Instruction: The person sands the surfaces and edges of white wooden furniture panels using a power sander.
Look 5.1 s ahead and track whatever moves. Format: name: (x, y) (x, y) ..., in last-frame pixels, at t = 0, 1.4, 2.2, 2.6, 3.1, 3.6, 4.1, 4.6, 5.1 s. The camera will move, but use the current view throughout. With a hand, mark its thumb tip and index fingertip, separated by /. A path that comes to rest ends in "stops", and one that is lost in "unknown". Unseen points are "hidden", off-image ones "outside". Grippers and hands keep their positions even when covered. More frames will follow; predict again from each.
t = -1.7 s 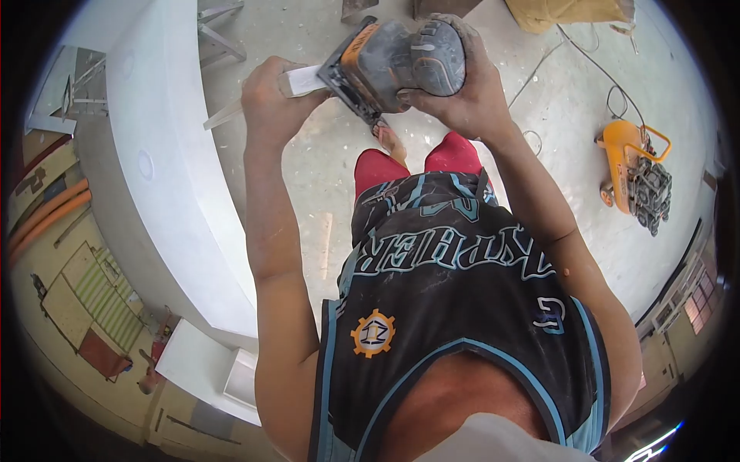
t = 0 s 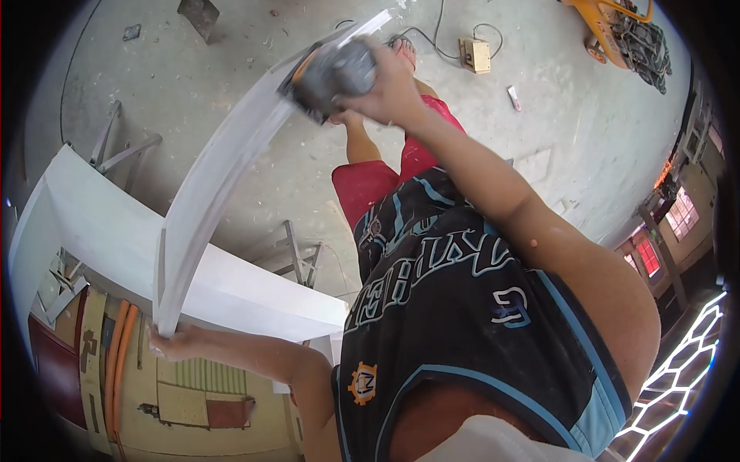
white wooden cabinet door panel: (225, 162) (250, 182) (251, 189) (236, 205) (231, 207) (202, 245) (218, 251) (295, 204) (326, 165)
grey and orange power sander: (330, 77) (385, 71) (370, 80) (363, 122) (331, 138) (259, 222) (298, 174) (449, 17) (363, 6)
left hand: (151, 327)/(150, 328) (170, 339)/(168, 334) (171, 346)/(169, 339) (171, 356)/(167, 349) (170, 361)/(164, 352) (189, 353)/(177, 345) (218, 359)/(201, 339) (326, 319)/(299, 306) (337, 297)/(331, 292)
right hand: (337, 101)/(354, 37) (388, 72)/(382, 42) (372, 83)/(371, 58) (370, 118)/(358, 88) (348, 139)/(322, 108) (287, 220)/(234, 193) (330, 179)/(282, 133) (454, 32)/outside (380, 12)/(380, 9)

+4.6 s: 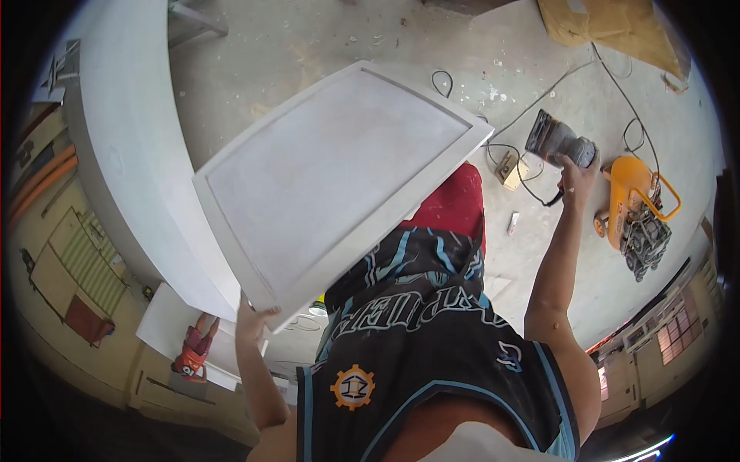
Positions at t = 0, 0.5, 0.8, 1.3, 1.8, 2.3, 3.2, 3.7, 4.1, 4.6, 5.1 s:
white wooden cabinet door panel: (324, 185) (355, 175) (366, 168) (353, 137) (396, 122) (431, 93) (333, 130) (315, 151) (297, 145) (222, 169) (229, 163)
grey and orange power sander: (560, 142) (501, 84) (486, 68) (486, 74) (533, 171) (599, 230) (575, 56) (462, 122) (500, 72) (210, 275) (215, 297)
left hand: (278, 311)/(254, 280) (292, 296)/(283, 288) (297, 260)/(276, 254) (423, 139)/(409, 115) (362, 192)/(358, 168) (311, 215)/(311, 191) (234, 237)/(211, 207) (240, 210)/(217, 178) (221, 202)/(201, 177) (218, 193)/(201, 170) (237, 185)/(219, 157)
right hand: (558, 155)/(585, 144) (510, 99)/(509, 97) (496, 84)/(495, 78) (499, 96)/(494, 88) (541, 190)/(538, 185) (591, 256)/(602, 242) (588, 76)/(614, 35) (497, 155)/(560, 33) (515, 116)/(550, 16) (274, 282)/(137, 252) (285, 302)/(123, 295)

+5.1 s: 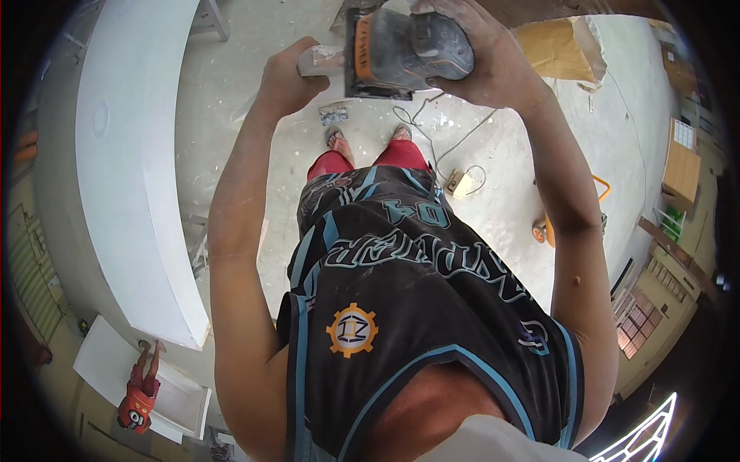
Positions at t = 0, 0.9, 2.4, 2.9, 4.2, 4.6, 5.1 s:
white wooden cabinet door panel: (327, 60) (354, 66) (264, 92) (395, 74) (366, 75) (386, 74) (370, 74)
grey and orange power sander: (405, 52) (420, 37) (408, 49) (483, 76) (474, 74) (499, 84) (501, 82)
left hand: (324, 79)/(320, 55) (348, 71)/(351, 41) (347, 71)/(343, 50) (326, 81)/(328, 62) (264, 72)/(264, 70) (271, 63)/(271, 64) (243, 74)/(236, 75)
right hand: (436, 71)/outside (437, 58)/outside (434, 83)/outside (490, 91)/(524, 59) (483, 90)/(512, 62) (504, 98)/(529, 80) (504, 94)/(529, 80)

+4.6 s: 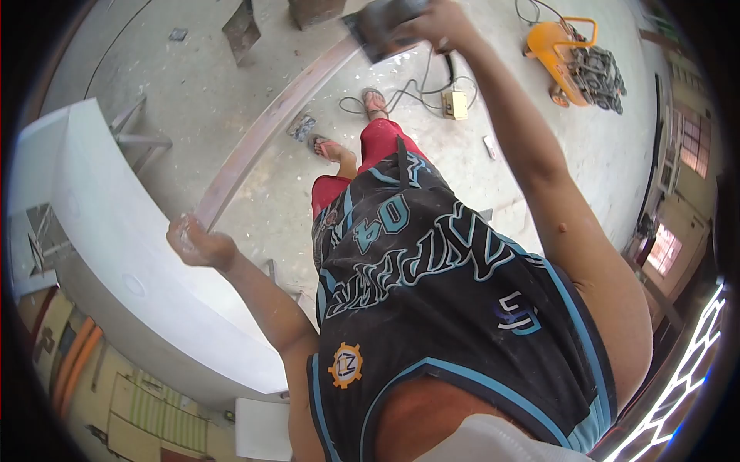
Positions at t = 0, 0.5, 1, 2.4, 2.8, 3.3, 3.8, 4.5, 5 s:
white wooden cabinet door panel: (272, 125) (271, 120) (275, 127) (311, 97) (296, 107) (265, 131) (220, 149) (364, 120) (313, 105)
grey and orange power sander: (385, 25) (387, 19) (375, 23) (459, 35) (429, 48) (348, 83) (274, 117) (351, 87) (488, 54)
left hand: (185, 220)/(187, 217) (182, 230)/(180, 233) (175, 215)/(176, 218) (175, 183)/(173, 200) (169, 167)/(160, 195) (160, 179)/(163, 196) (156, 217)/(146, 149) (213, 149)/(192, 95) (176, 129)/(151, 170)
right hand: (399, 38)/outside (399, 30)/outside (388, 40)/outside (469, 45)/(479, 11) (452, 62)/(444, 16) (379, 97)/(332, 66) (324, 117)/(252, 60) (389, 87)/outside (508, 66)/(514, 18)

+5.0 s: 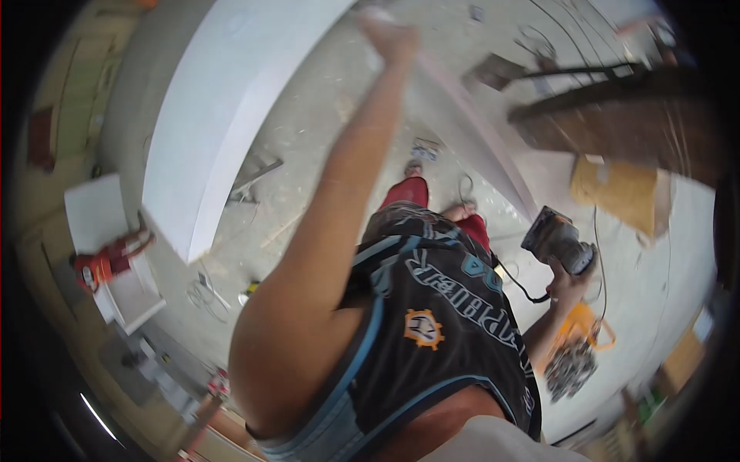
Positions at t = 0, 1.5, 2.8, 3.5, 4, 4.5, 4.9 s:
white wooden cabinet door panel: (462, 127) (559, 149) (584, 120) (565, 96) (558, 96) (552, 97) (538, 92)
grey and orange power sander: (557, 241) (544, 307) (629, 208) (636, 158) (626, 146) (612, 114) (590, 98)
left hand: (418, 26)/(378, 12) (553, 112)/(598, 125) (586, 98)/(598, 99) (517, 36)/(523, 24) (502, 47)/(510, 34) (499, 52)/(508, 38) (494, 60)/(490, 40)
right hand: (557, 259)/(594, 246) (538, 315)/(558, 321) (623, 211)/(641, 232) (634, 166)/(658, 172) (630, 154)/(652, 154) (617, 121)/(640, 119) (590, 108)/(616, 96)

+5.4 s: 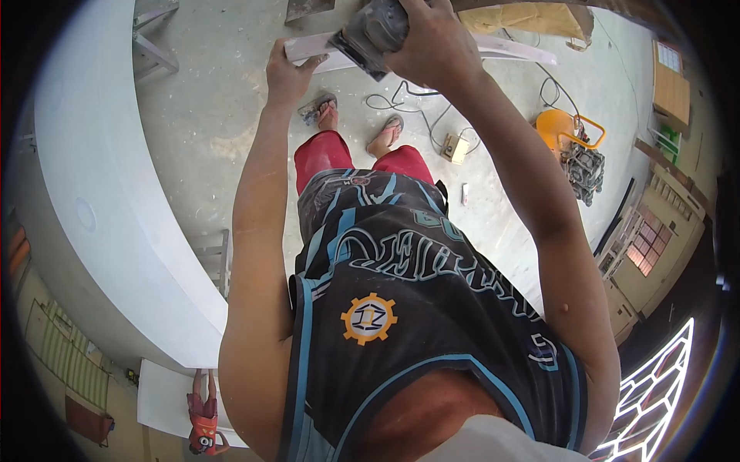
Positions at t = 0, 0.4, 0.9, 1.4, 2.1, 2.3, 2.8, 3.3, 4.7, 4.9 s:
white wooden cabinet door panel: (341, 55) (363, 55) (440, 33) (374, 53) (411, 17) (415, 9) outside outside (422, 4) (425, 4)
grey and orange power sander: (370, 35) (394, 29) (285, 62) (307, 48) (521, 67) (538, 101) (558, 66) (506, 51) hidden hidden
left hand: (322, 55)/(296, 42) (324, 61)/(301, 48) (309, 62)/(295, 49) (309, 78)/(296, 57) outside outside outside outside outside outside
right hand: (388, 48)/outside (418, 38)/outside (311, 63)/outside (325, 56)/outside (514, 82)/(557, 73) (529, 111)/(567, 113) (550, 68)/(582, 88) (496, 52)/(521, 67) (510, 51)/(537, 69) (496, 55)/(521, 72)

